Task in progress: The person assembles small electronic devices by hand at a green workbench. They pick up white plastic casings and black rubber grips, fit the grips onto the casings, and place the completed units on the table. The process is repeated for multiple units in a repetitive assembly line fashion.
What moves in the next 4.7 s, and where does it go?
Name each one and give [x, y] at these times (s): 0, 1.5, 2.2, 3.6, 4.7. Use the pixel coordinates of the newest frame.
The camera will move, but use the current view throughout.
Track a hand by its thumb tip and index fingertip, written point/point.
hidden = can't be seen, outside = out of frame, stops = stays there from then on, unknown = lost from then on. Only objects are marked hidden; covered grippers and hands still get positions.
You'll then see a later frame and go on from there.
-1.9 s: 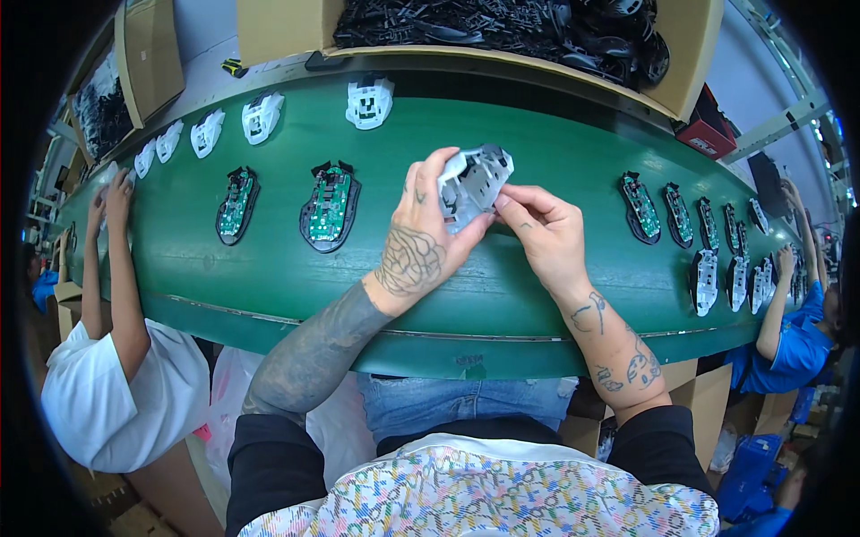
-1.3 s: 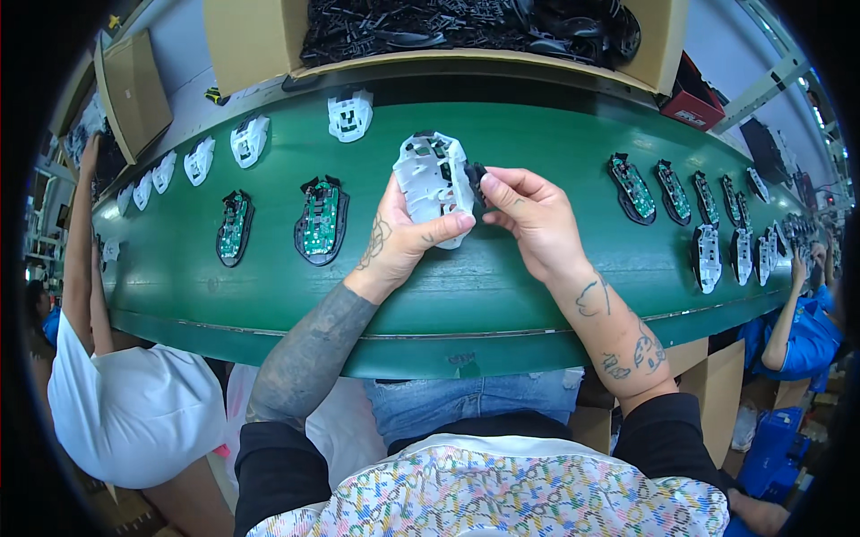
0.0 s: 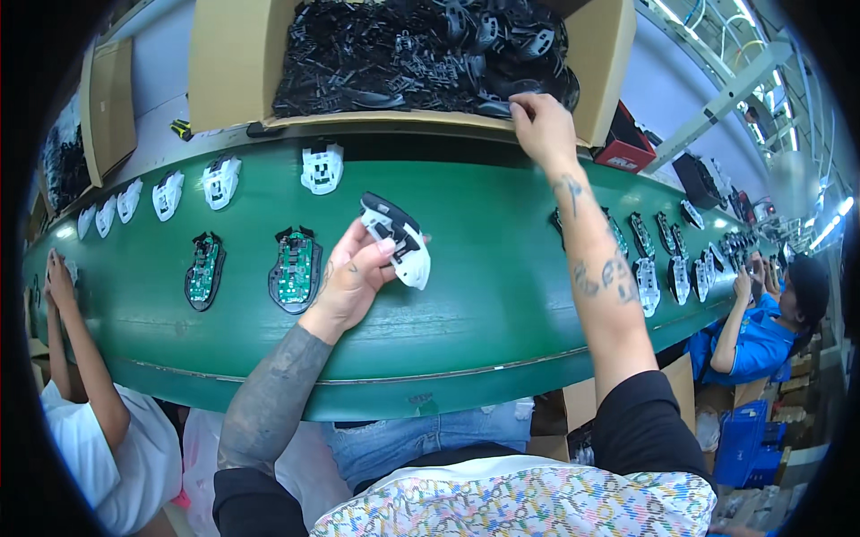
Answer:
white mouse casing: [396, 242] [397, 250] [395, 251] [350, 234] [336, 240]
small black side-button piece: [391, 238] [414, 255] hidden hidden hidden
black curved side grip: hidden [418, 265] [414, 260] [354, 241] hidden
left hand: [394, 245]/[400, 216] [400, 241]/[396, 221] [399, 302]/[384, 214] [314, 215]/[340, 208] [307, 217]/[335, 192]
right hand: [516, 107]/[517, 102] [416, 273]/[417, 231] [403, 263]/[410, 203] [372, 270]/[371, 232] [347, 123]/[348, 102]

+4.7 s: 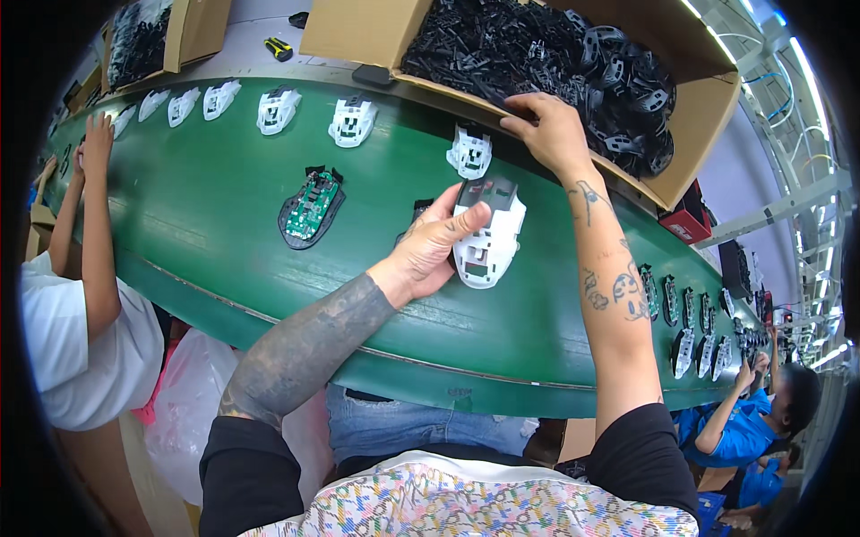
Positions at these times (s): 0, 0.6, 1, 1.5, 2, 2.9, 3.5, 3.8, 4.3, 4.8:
white mouse casing: [488, 232] [480, 257] [474, 261] [468, 258] [464, 262] [481, 233] [497, 257] [492, 254] [491, 238] [616, 300]
black curved side grip: hidden [510, 282] [503, 284] [501, 283] [491, 292] [504, 260] [509, 290] [502, 285] [503, 264] hidden
left hand: [481, 202]/[489, 183] [478, 207]/[507, 213] [482, 216]/[501, 216] [477, 216]/[492, 210] [472, 220]/[493, 216] [484, 282]/[454, 192] [464, 305]/[475, 219] [460, 303]/[475, 219] [468, 292]/[465, 215] [491, 183]/[460, 133]
right hand: [507, 120]/[511, 100] [525, 278]/[528, 246] [522, 280]/[527, 248] [507, 291]/[516, 246] [499, 301]/[508, 255] [506, 257]/[523, 193] [537, 289]/[537, 191] [511, 291]/[529, 198] [498, 239]/[532, 186] [600, 283]/[638, 272]

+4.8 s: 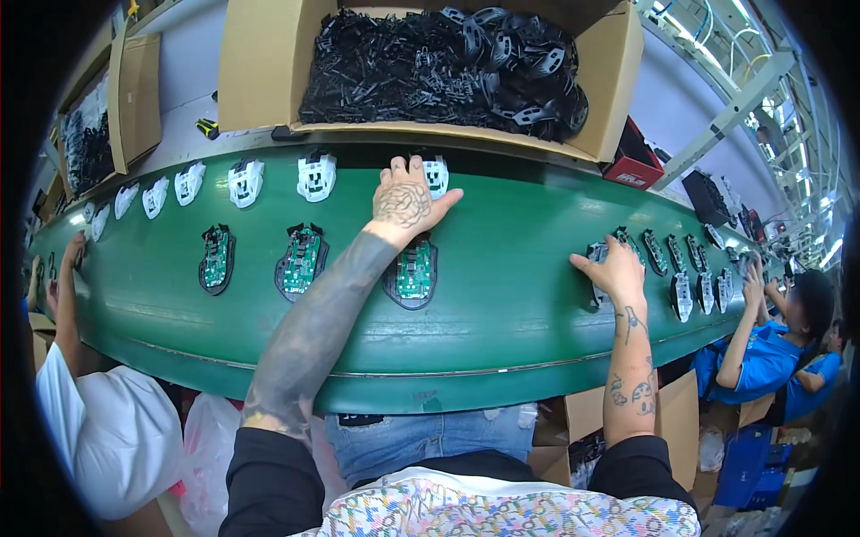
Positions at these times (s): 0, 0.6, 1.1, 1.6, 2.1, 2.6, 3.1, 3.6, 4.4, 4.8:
white mouse casing: [430, 176] [395, 197] [386, 211] [392, 231] [407, 252] [402, 253] [381, 238] [373, 228] [354, 211] [355, 219]
small black side-button piece: hidden hidden [479, 128] [437, 220] [431, 244] [430, 243] [401, 219] [370, 223] [356, 211] [358, 217]
black curved side grip: hidden hidden hidden hidden hidden hidden hidden hidden [518, 97] [411, 209]
left hand: [452, 197]/[412, 159] [369, 199]/[402, 199] [348, 187]/[411, 190] [382, 214]/[403, 205] [400, 235]/[429, 247] [409, 253]/[424, 249] [400, 243]/[387, 214] [374, 236]/[368, 207] [347, 214]/[349, 199] [358, 226]/[345, 205]
right hand: [578, 258]/[612, 237] [467, 113]/[481, 123] [468, 135]/[486, 125] [447, 223]/[444, 209] [452, 248]/[441, 238] [438, 264]/[437, 241] [403, 287]/[407, 228] [498, 132]/[493, 116] [543, 103]/[541, 98] [423, 236]/[428, 223]

